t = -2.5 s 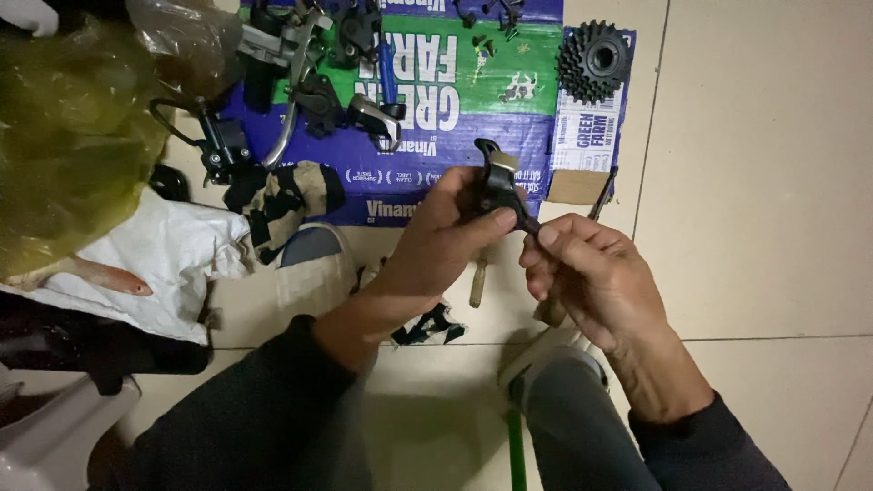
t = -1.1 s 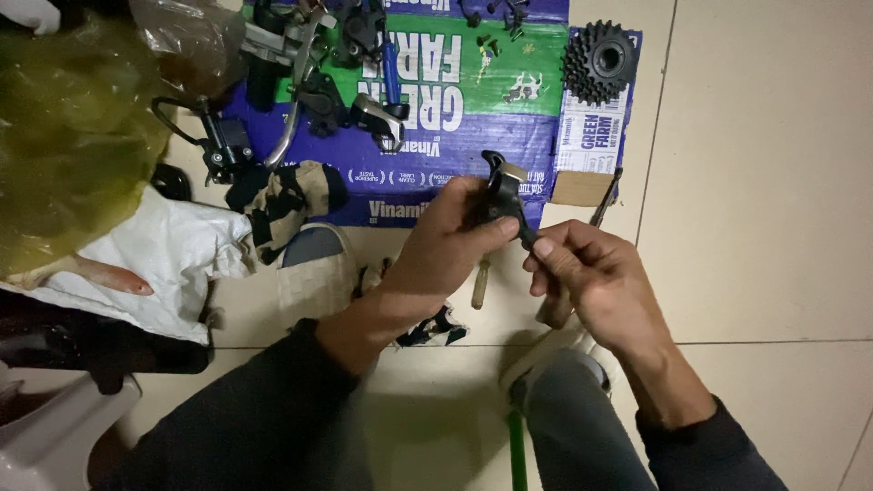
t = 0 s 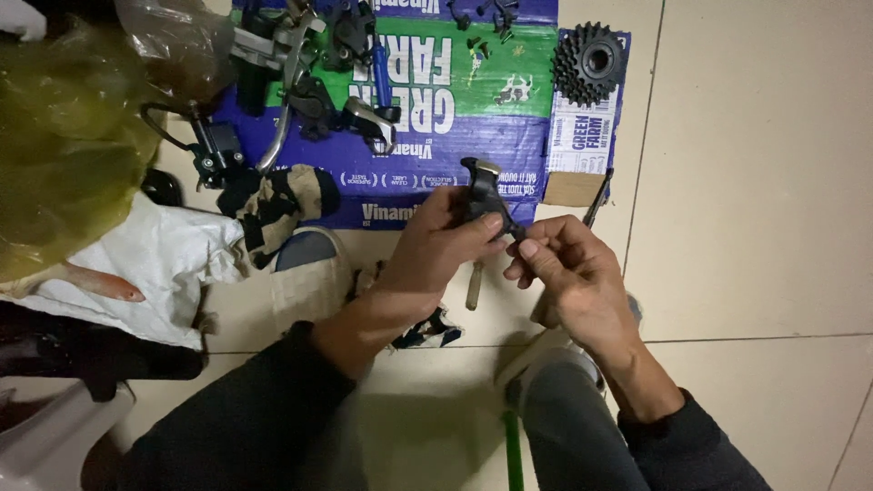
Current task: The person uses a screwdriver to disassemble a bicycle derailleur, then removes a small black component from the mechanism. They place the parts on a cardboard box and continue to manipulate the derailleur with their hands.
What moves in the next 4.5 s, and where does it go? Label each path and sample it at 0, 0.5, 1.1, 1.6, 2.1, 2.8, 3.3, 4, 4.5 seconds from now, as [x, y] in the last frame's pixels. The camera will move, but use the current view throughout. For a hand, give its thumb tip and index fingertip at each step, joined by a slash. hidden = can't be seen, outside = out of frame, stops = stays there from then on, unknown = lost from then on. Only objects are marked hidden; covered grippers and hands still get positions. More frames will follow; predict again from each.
black bicycle shifter mechanism with lever and metal clamp: [484, 199] [475, 207] [476, 213] [467, 201] [464, 201] [476, 206] [476, 209] [479, 213] [484, 220]
left hand: [498, 216]/[492, 202] [522, 237]/[491, 217] [516, 244]/[486, 222] [525, 227]/[494, 206] [510, 223]/[493, 208] [525, 235]/[498, 216] [524, 235]/[505, 219] [523, 236]/[510, 228] [522, 251]/[509, 245]
right hand: [526, 240]/[519, 239] [522, 248]/[527, 246] [523, 251]/[531, 250] [526, 247]/[532, 241] [531, 249]/[536, 234] [525, 248]/[531, 243] [527, 245]/[534, 246] [524, 245]/[535, 244] [520, 264]/[527, 238]

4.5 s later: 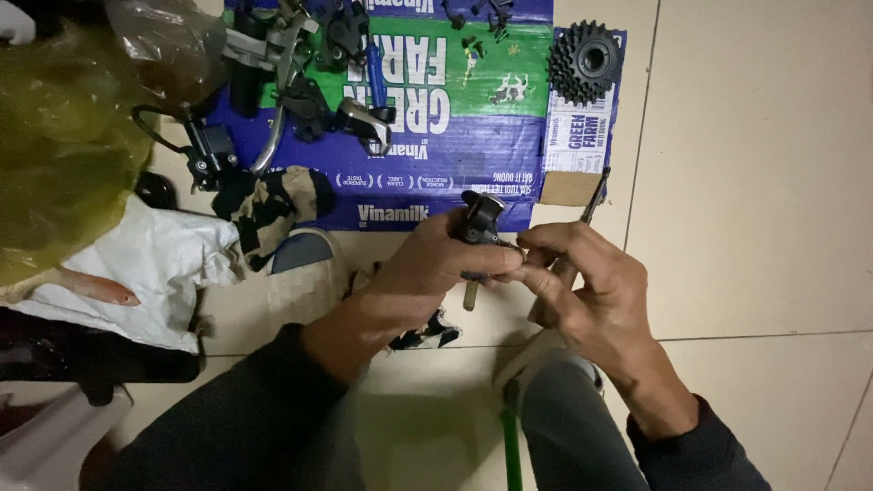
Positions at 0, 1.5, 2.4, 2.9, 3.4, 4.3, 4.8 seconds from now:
black bicycle shifter mechanism with lever and metal clamp: [480, 222] [446, 212] [433, 210] [425, 209] [439, 192] [477, 206] [475, 215]
small black barrel adjuster: hidden [546, 165] [529, 147] [529, 142] [519, 144] stops
left hand: [518, 254]/[505, 248] [487, 227]/[471, 223] [471, 226]/[461, 225] [462, 224]/[455, 220] [405, 133]/[459, 177] [469, 175]/[491, 187] [471, 186]/[491, 192]
right hand: [516, 267]/[523, 240] [539, 177]/[549, 167] [525, 162]/[536, 147] [529, 158]/[541, 142] [468, 240]/[488, 200] [476, 229]/[499, 211] [483, 227]/[500, 223]

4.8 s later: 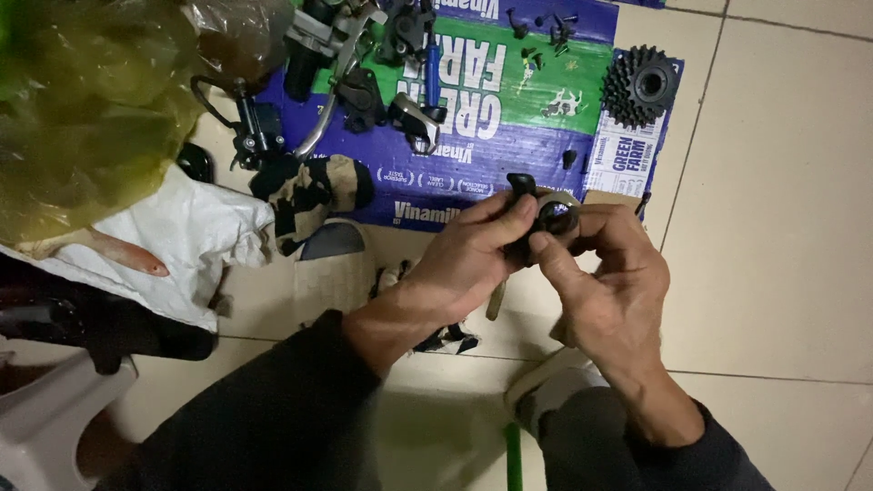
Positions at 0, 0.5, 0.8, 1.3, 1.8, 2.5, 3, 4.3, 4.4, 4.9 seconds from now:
black bicycle shifter mechanism with lever and metal clamp: [533, 224] [539, 232] [535, 232] [543, 223] [530, 226] [528, 218] [541, 245] [529, 230] [531, 234] [530, 224]
left hand: [534, 193]/[550, 202] [550, 198]/[560, 214] [552, 196]/[559, 214] [534, 196]/[553, 202] [525, 190]/[547, 208] [528, 187]/[550, 201] [556, 235]/[574, 248] [523, 183]/[547, 235] [523, 184]/[546, 240] [497, 175]/[535, 201]
right hand: [542, 236]/[560, 234] [550, 238]/[564, 240] [549, 233]/[558, 237] [569, 220]/[572, 227] [563, 218]/[561, 220] [537, 260]/[558, 183] [547, 293]/[554, 215] [575, 249]/[578, 192] [573, 244]/[580, 205] [566, 243]/[580, 235]

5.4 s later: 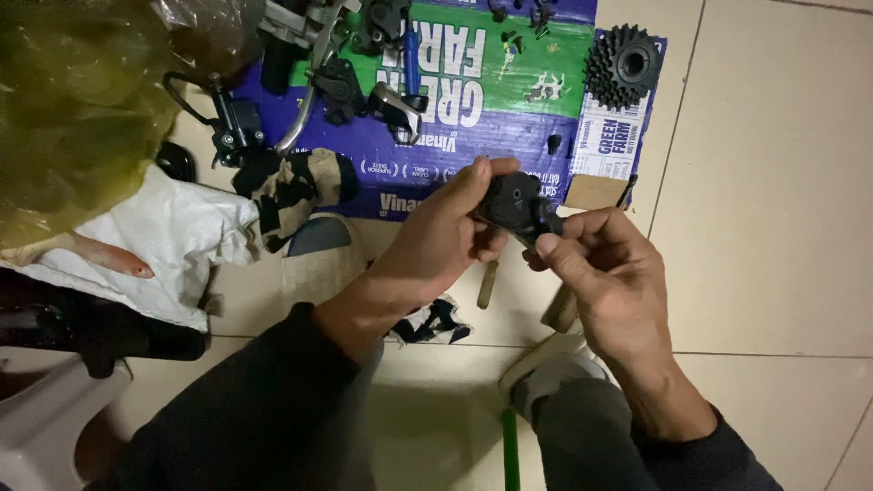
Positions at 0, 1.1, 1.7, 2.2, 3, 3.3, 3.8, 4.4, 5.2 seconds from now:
black bicycle shifter mechanism with lever and metal clamp: [514, 205] [525, 189] [525, 197] [523, 208] [519, 213] [518, 210] [516, 207] [521, 203] [501, 200]
black teardrop-shaped shifter cover: [511, 203] [526, 191] [530, 197] [529, 206] [533, 214] [532, 211] [540, 216] [552, 218] [579, 207]
left hand: [477, 164]/[522, 169] [525, 213]/[533, 148] [527, 226]/[539, 159] [525, 234]/[537, 169] [523, 239]/[531, 172] [522, 240]/[529, 170] [524, 237]/[535, 166] [514, 230]/[530, 162] [500, 194]/[510, 168]
right hand: [543, 240]/[559, 247] [540, 237]/[550, 211] [543, 243]/[553, 203] [541, 247]/[541, 222] [538, 245]/[531, 222] [537, 247]/[533, 224] [552, 248]/[543, 213] [555, 243]/[552, 217] [590, 220]/[594, 193]

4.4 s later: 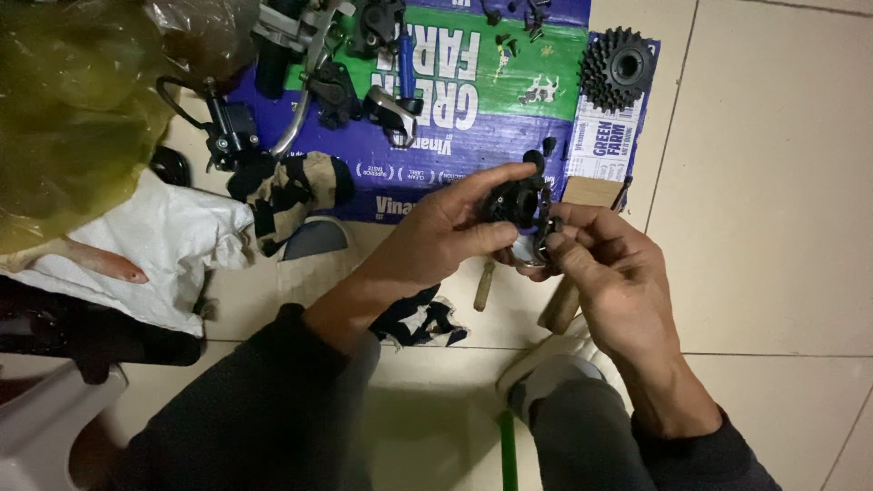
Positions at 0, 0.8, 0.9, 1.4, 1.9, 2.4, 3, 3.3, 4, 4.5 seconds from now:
black bicycle shifter mechanism with lever and metal clamp: [514, 206] [495, 202] [490, 198] [480, 196] [474, 193] [462, 190] [448, 191] [448, 187] [445, 181] [444, 179]
black teardrop-shaped shifter cover: [546, 221] [573, 209] [565, 208] [534, 205] [535, 207] [544, 209] [554, 210] stops
left hand: [508, 232]/[523, 164] [494, 197]/[503, 171] [490, 194]/[497, 173] [483, 189]/[494, 172] [476, 186]/[487, 171] [464, 183]/[467, 168] [453, 184]/[446, 167] [459, 185]/[448, 161] [447, 179]/[444, 155] [448, 178]/[445, 153]
right hand: [549, 245]/[546, 220] [584, 222]/[588, 196] [570, 227]/[574, 204] [534, 226]/[548, 214] [537, 231]/[550, 214] [557, 233]/[546, 216] [568, 236]/[552, 219] [571, 236]/[556, 220] stops

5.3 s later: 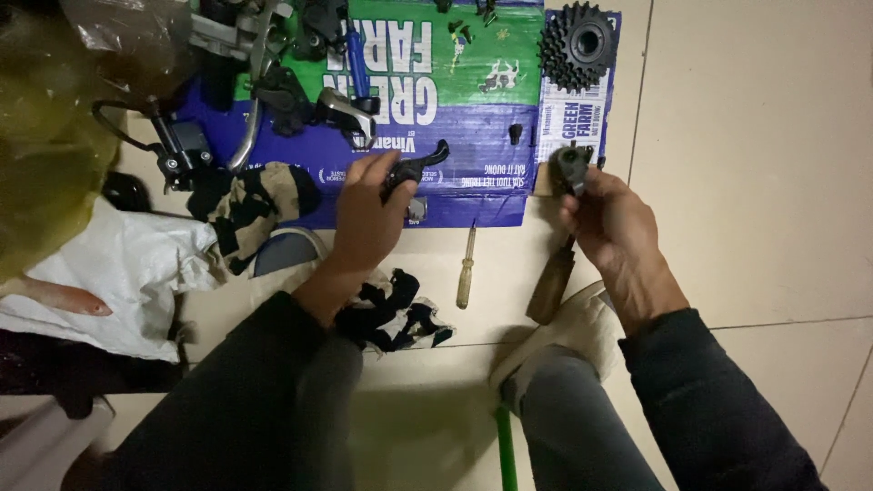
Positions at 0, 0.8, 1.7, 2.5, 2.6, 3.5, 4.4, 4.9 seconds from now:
black bicycle shifter mechanism with lever and metal clamp: [406, 176] [406, 176] [406, 177] [408, 178] [408, 179] [465, 189] [478, 194] [477, 192]
black teardrop-shaped shifter cover: [572, 168] [571, 128] stops
left hand: [412, 180]/[395, 151] [413, 189]/[391, 154] [418, 191]/[393, 152] [416, 194]/[400, 158] [414, 191]/[401, 155] [470, 199]/[455, 164] [481, 207]/[482, 163] [482, 198]/[478, 159]
right hand: [589, 183]/[578, 175] [583, 159]/[581, 148] [533, 203]/[535, 202] [439, 189]/[438, 184] [440, 189]/[442, 186] [481, 194]/[504, 160] [508, 201]/[517, 173] [505, 200]/[507, 170]

